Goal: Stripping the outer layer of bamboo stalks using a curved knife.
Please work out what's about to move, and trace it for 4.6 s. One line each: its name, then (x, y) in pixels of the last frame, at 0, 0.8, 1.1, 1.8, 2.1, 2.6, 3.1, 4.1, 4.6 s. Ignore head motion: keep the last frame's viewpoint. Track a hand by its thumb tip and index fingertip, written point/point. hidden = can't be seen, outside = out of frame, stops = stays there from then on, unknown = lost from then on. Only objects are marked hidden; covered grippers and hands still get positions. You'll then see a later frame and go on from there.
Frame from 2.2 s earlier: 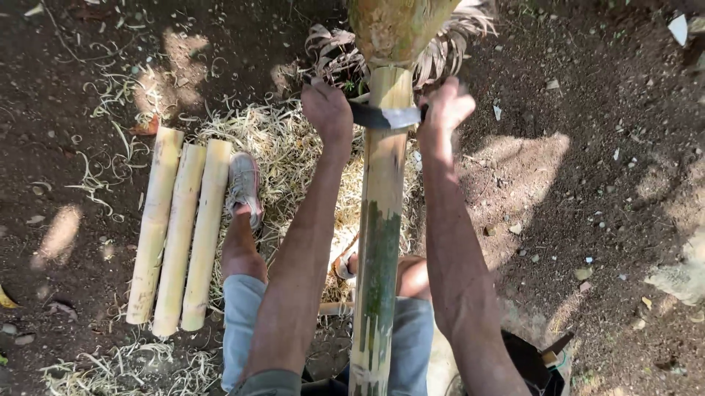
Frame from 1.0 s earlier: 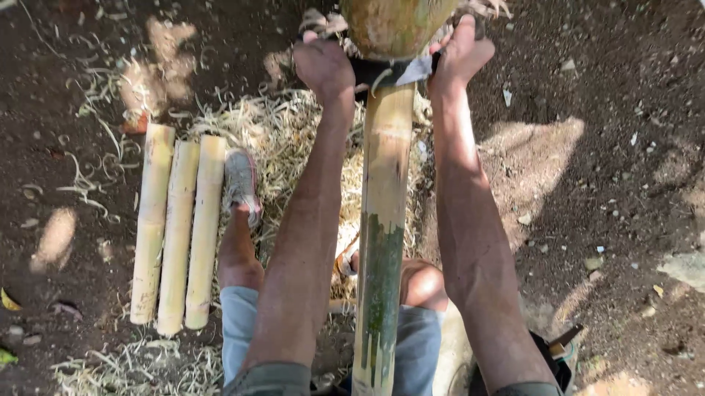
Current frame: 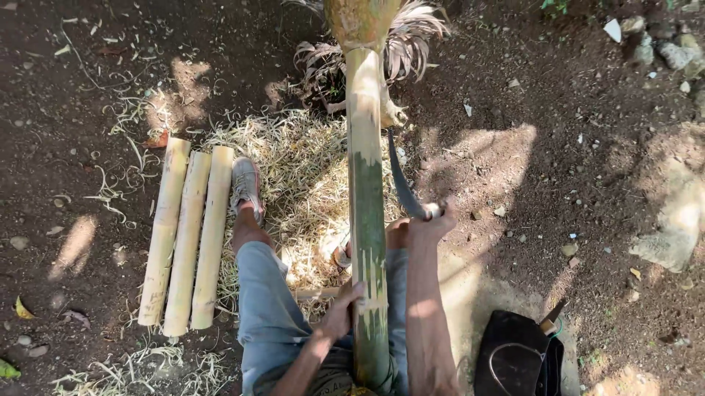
curved knife: (405, 191) (423, 201) (410, 201) (399, 200) (399, 202) (411, 196) (419, 195) (414, 205) (414, 202)
long partly green bamboo stalk: (367, 209) (369, 218) (367, 210) (363, 207) (362, 207) (364, 202) (366, 195) (369, 207) (382, 211)
left hand: (364, 280)/(371, 270) (384, 283)/(363, 273) (382, 284)/(361, 271) (376, 294)/(345, 257) (381, 304)/(352, 268) (382, 302)/(348, 262) (381, 314)/(355, 277) (390, 331)/(361, 288) (393, 331)/(382, 297)
right hand: (448, 202)/(444, 200) (457, 226)/(450, 223) (454, 221)/(447, 220) (458, 219)/(451, 219) (457, 222)/(449, 221) (451, 220)/(446, 216) (456, 216)/(453, 216) (454, 224)/(443, 220) (454, 223)/(450, 225)

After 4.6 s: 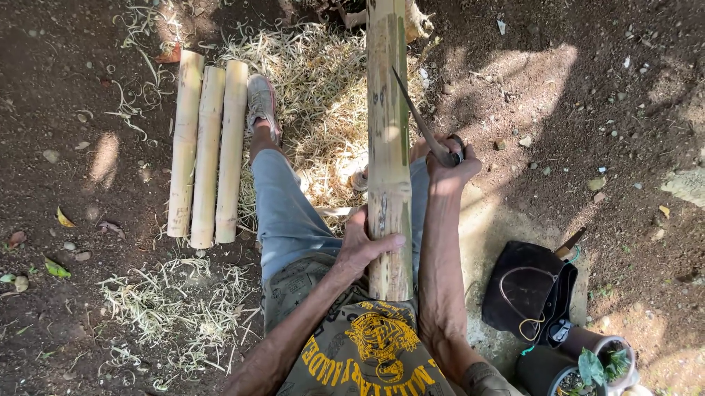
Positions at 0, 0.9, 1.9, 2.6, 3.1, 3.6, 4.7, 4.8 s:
curved knife: (424, 128) (431, 134) (427, 139) (432, 139) (414, 155) (395, 174) (394, 172) (393, 162)
long partly green bamboo stalk: (389, 126) (379, 127) (376, 131) (378, 130) (376, 129) (377, 136) stops
left hand: (399, 243)/(389, 215) (355, 229)/(382, 221) (377, 231)/(378, 215) (397, 242)/(365, 202) (389, 240)/(354, 199) (381, 199)/(362, 163) (386, 235)/(354, 195) (387, 240)/(358, 199)
right hand: (466, 149)/(462, 149) (479, 152)/(472, 153) (473, 157)/(468, 158) (475, 158)/(472, 160) (480, 156)/(467, 157) (474, 145)/(453, 143) (462, 156)/(445, 155) (460, 150)/(445, 149)

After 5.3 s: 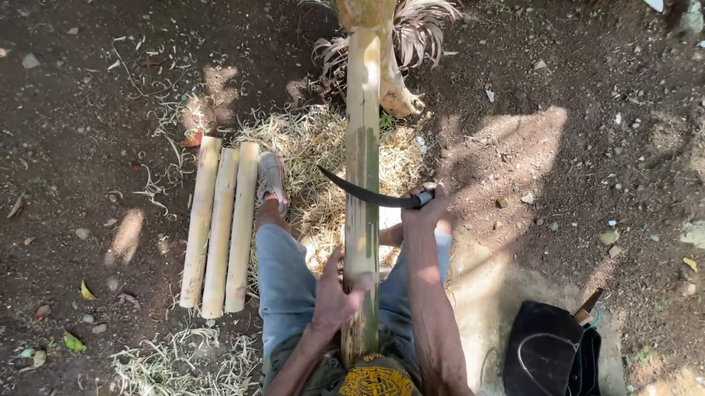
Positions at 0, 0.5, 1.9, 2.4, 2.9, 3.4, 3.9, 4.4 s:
curved knife: (377, 199) (388, 205) (369, 99) (371, 142) (367, 202) (369, 167) (374, 98) (375, 140)
long partly green bamboo stalk: (362, 195) (358, 174) stops
left hand: (365, 278)/(337, 241) (359, 204)/(355, 194) (347, 103)/(350, 103) (347, 145)/(345, 141) (340, 209)/(337, 200) (342, 170)/(341, 162) (349, 101)/(345, 99) (352, 144)/(345, 139)
right hand: (441, 186)/(430, 188) (439, 192)/(433, 196) (374, 111)/(384, 90) (375, 152)/(388, 130) (369, 208)/(378, 184) (374, 178)/(387, 164) (379, 108)/(396, 96) (381, 150)/(395, 136)

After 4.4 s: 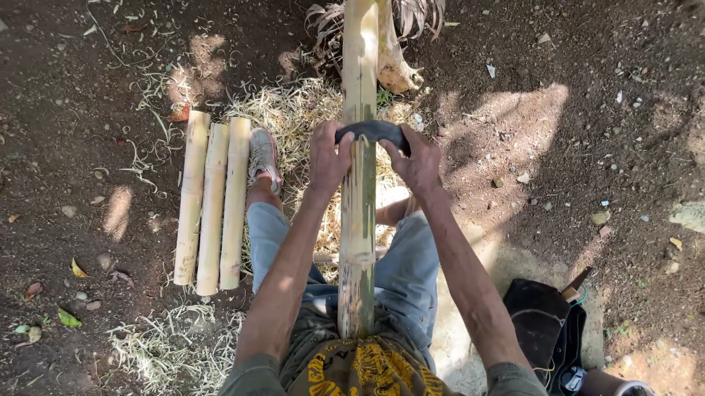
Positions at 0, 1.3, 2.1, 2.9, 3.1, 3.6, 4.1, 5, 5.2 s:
curved knife: (374, 131) (373, 89) (376, 189) (367, 74) (366, 89) (364, 164) (369, 153) (366, 100) (366, 118)
left hand: (350, 134)/(344, 129) (344, 94)/(344, 94) (346, 197)/(341, 191) (334, 87)/(332, 92) (336, 100)/(335, 103) (330, 174)/(322, 170) (339, 158)/(322, 164) (336, 106)/(319, 108) (336, 124)/(318, 127)
right hand: (381, 141)/(396, 127) (382, 100)/(400, 97) (385, 200)/(399, 183) (401, 101)/(410, 94) (400, 110)/(409, 105) (402, 188)/(411, 173) (398, 168)/(406, 170) (391, 118)/(399, 118) (392, 133)/(403, 132)

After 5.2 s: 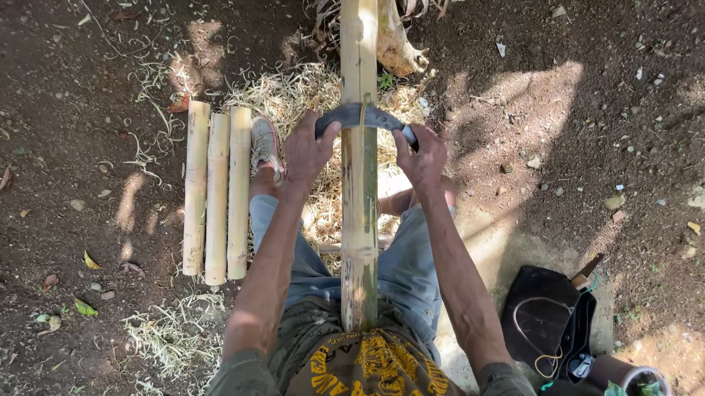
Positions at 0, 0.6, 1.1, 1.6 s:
curved knife: (369, 116) (370, 153) (367, 91) (370, 134)
left hand: (338, 123)/(320, 126) (337, 159)/(320, 150) (342, 95)/(329, 98) (340, 142)/(322, 140)
right hand: (397, 130)/(408, 128) (395, 166)/(403, 170) (392, 109)/(400, 113) (395, 148)/(405, 147)

